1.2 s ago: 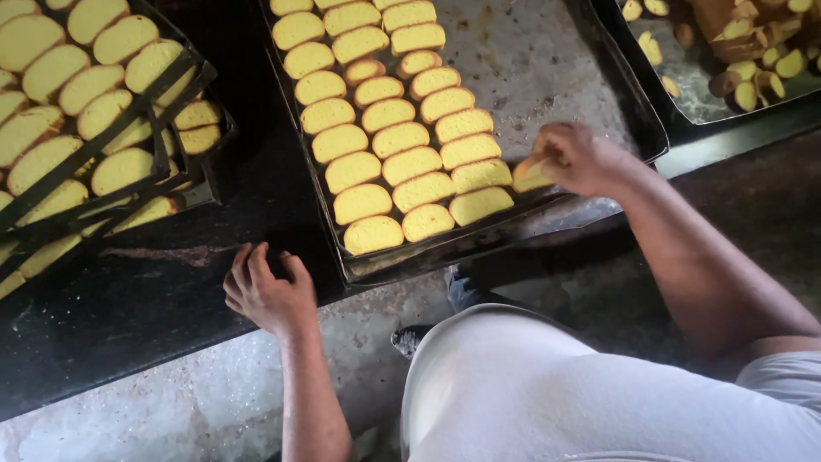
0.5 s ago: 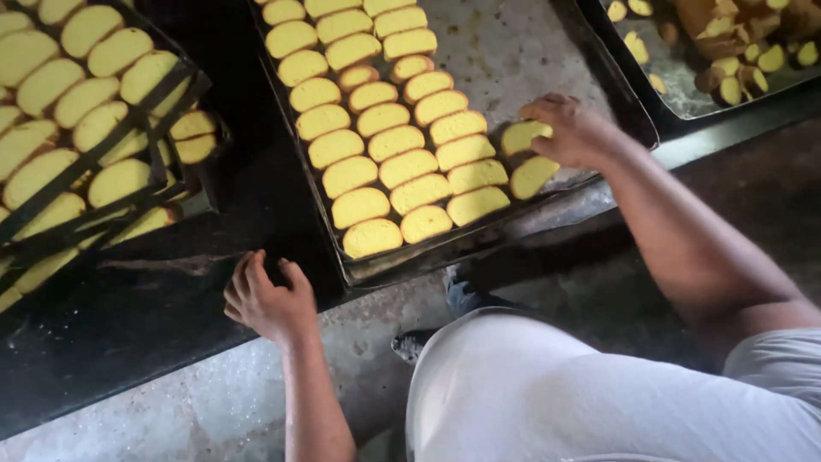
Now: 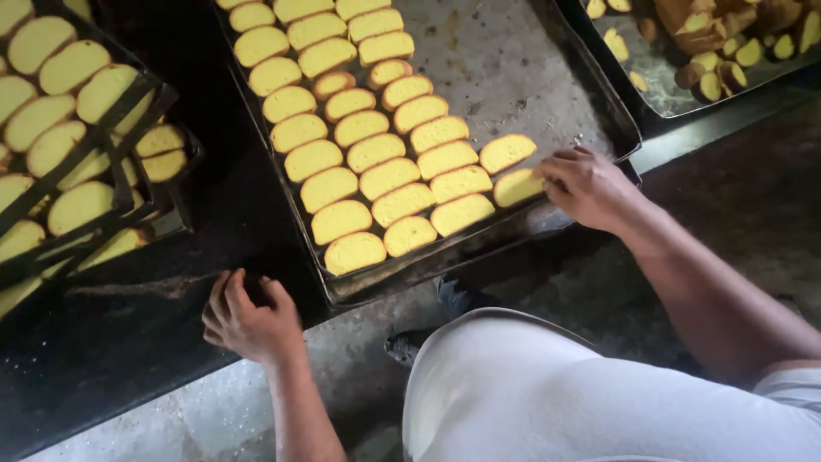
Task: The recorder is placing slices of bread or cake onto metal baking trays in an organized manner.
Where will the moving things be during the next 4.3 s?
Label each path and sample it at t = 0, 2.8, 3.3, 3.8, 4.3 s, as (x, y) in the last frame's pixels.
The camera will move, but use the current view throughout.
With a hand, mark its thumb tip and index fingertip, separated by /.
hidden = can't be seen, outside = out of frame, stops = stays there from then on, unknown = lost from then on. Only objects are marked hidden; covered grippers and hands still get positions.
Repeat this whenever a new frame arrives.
stack of yellow bread slices: hidden hidden (520, 96) (504, 118) (472, 96)
left hand: (260, 281)/(243, 274) (411, 216)/(365, 193) (421, 224)/(373, 200) (422, 226)/(373, 204) (405, 236)/(356, 215)
right hand: (548, 182)/(538, 173) outside (543, 92)/(511, 73) (512, 141)/(496, 92) (480, 119)/(464, 79)

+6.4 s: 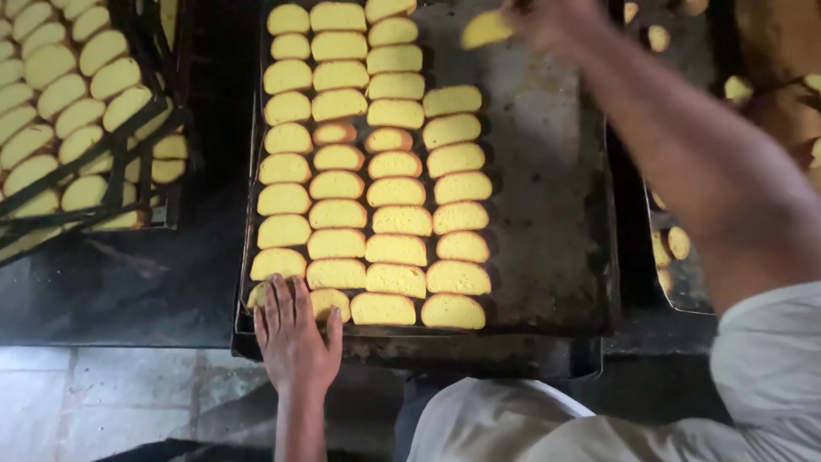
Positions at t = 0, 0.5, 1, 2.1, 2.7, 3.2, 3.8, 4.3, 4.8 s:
stack of yellow bread slices: (488, 28) (440, 77) (435, 63) stops
small crusty bread end slice: hidden hidden hidden (806, 93) hidden hidden (531, 124) (516, 276) (523, 264)
left hand: (334, 307)/(292, 274) (337, 311)/(299, 278) (330, 306)/(287, 277) (330, 300)/(284, 273) (329, 312)/(289, 280) (332, 316)/(293, 285) (337, 306)/(296, 276) (353, 299)/(333, 303) (373, 300)/(347, 303)
right hand: (504, 18)/(509, 12) (470, 96)/(448, 84) unknown

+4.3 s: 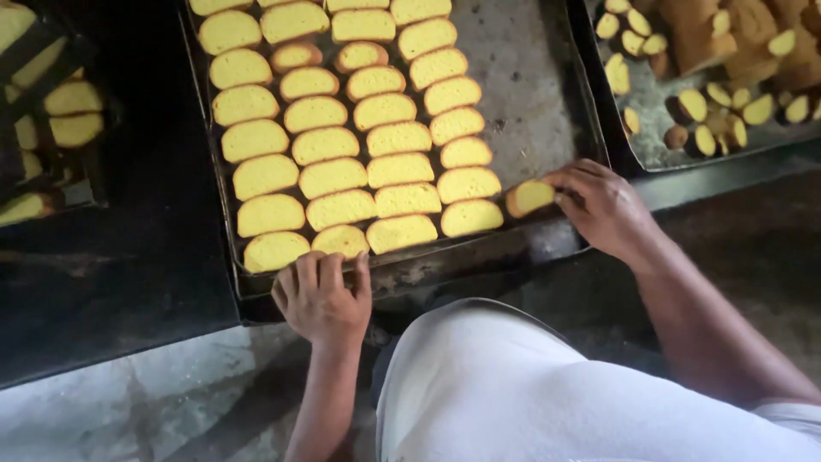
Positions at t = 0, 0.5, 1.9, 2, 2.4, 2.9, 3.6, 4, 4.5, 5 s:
thick stack of yellow bread slices: hidden hidden (689, 0) (697, 4) (735, 34) (553, 121) (533, 97) (526, 86) outside (481, 0)
left hand: (363, 250)/(339, 259) (389, 245)/(357, 256) (350, 230)/(312, 221) (350, 230)/(312, 221) (346, 221)/(308, 210) (356, 224)/(321, 216) (366, 224)/(330, 216) (364, 226)/(330, 214) (362, 232)/(327, 220) (357, 224)/(321, 213)
right hand: (557, 198)/(549, 178) (538, 255)/(556, 177) (698, 50)/(680, 14) (705, 62)/(678, 9) (720, 71)/outside (558, 115)/(529, 85) (527, 131)/(509, 79) (524, 110)/(500, 59) (491, 34)/outside (538, 64)/(548, 17)

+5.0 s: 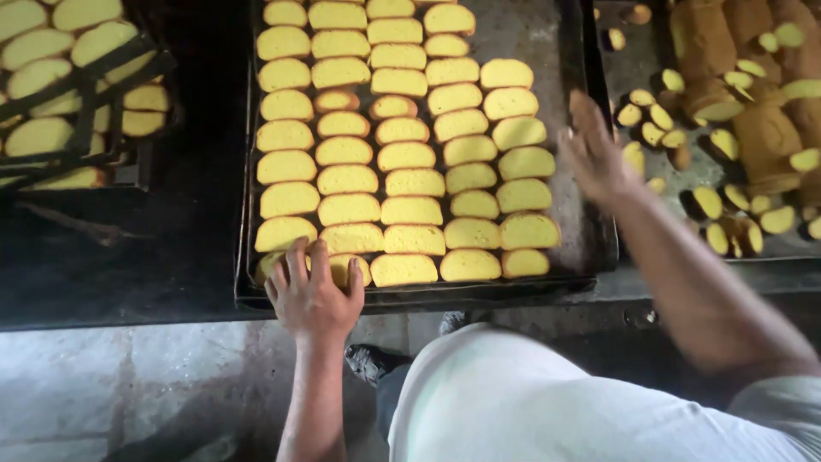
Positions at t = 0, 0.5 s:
right hand: (556, 135)/(572, 93) (534, 239)/(528, 207)

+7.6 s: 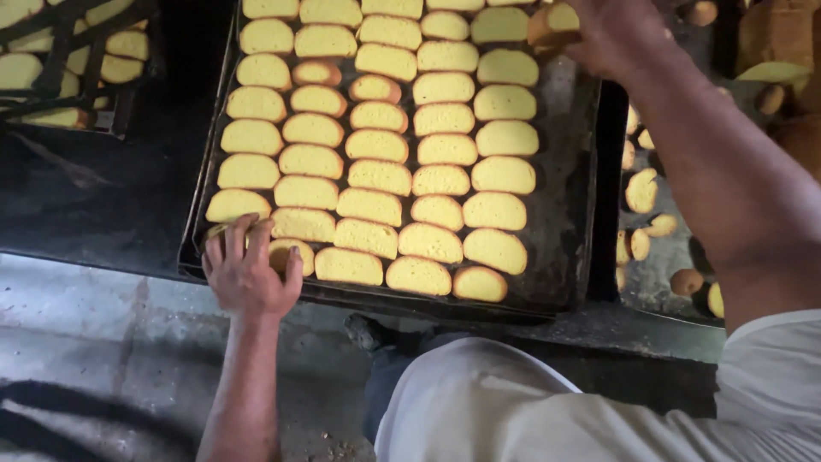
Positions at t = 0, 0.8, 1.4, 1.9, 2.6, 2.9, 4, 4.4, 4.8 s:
tapered stack of crusty bread slices: (554, 26) (553, 66) (573, 86) (565, 93) (558, 109) (560, 109) (559, 141) stops
small oval bread slice: hidden hidden hidden hidden hidden hidden hidden (634, 156) (550, 170)
left hand: (294, 248)/(270, 222) (295, 250)/(270, 224) (297, 250)/(271, 226) (295, 248)/(267, 222) (295, 245)/(268, 220) (296, 243)/(268, 219) (285, 240)/(265, 225) (284, 246)/(264, 229) (273, 249)/(255, 235)
right hand: (567, 53)/(579, 4) (557, 98)/(552, 34) (584, 110)/(584, 63) (567, 122)/(566, 72) (572, 127)/(563, 88) (566, 129)/(569, 90) (780, 132)/(786, 130) (654, 160)/(656, 148) (720, 153)/(707, 133)

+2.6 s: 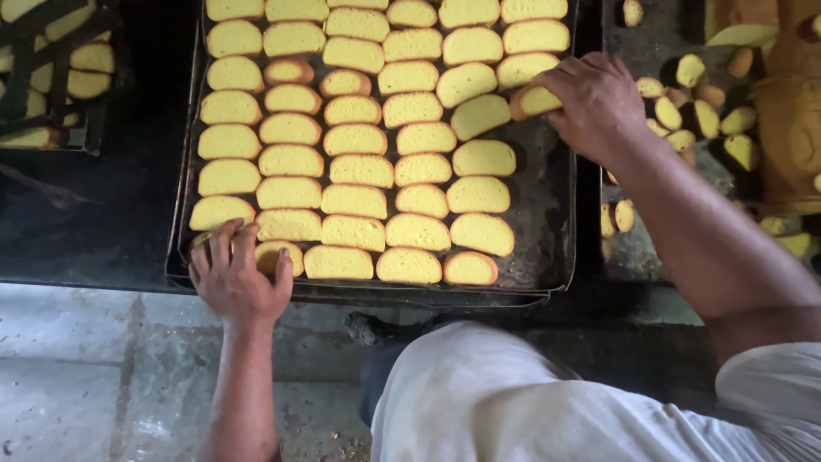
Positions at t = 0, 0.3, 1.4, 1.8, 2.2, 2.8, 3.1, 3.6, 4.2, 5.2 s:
tapered stack of crusty bread slices: (536, 100) (538, 100) (539, 131) stops
small oval bread slice: hidden hidden hidden (612, 142) (533, 161) stops
small oval bread slice: hidden hidden hidden hidden hidden (738, 171) (756, 174) (550, 207) stops
small oval bread slice: hidden hidden (719, 217) (719, 217) (719, 217) (719, 217) (719, 217) (708, 220) (695, 223) (536, 240)
left hand: (285, 250)/(255, 227) (286, 248)/(256, 226) (274, 246)/(253, 233) (274, 252)/(253, 236) (262, 255)/(243, 243) (267, 254)/(245, 241) (268, 256)/(249, 243) (485, 251)/(479, 212) (570, 229)/(575, 182) (521, 270)/(534, 253)
right hand: (551, 116)/(540, 79) (545, 119)/(545, 80) (748, 110)/(753, 109) (631, 144)/(633, 132) (693, 134)/(679, 115) (727, 177)/(733, 145) (721, 177)/(734, 164) (681, 191)/(689, 167) (703, 222)/(716, 204) (680, 218)/(680, 204)

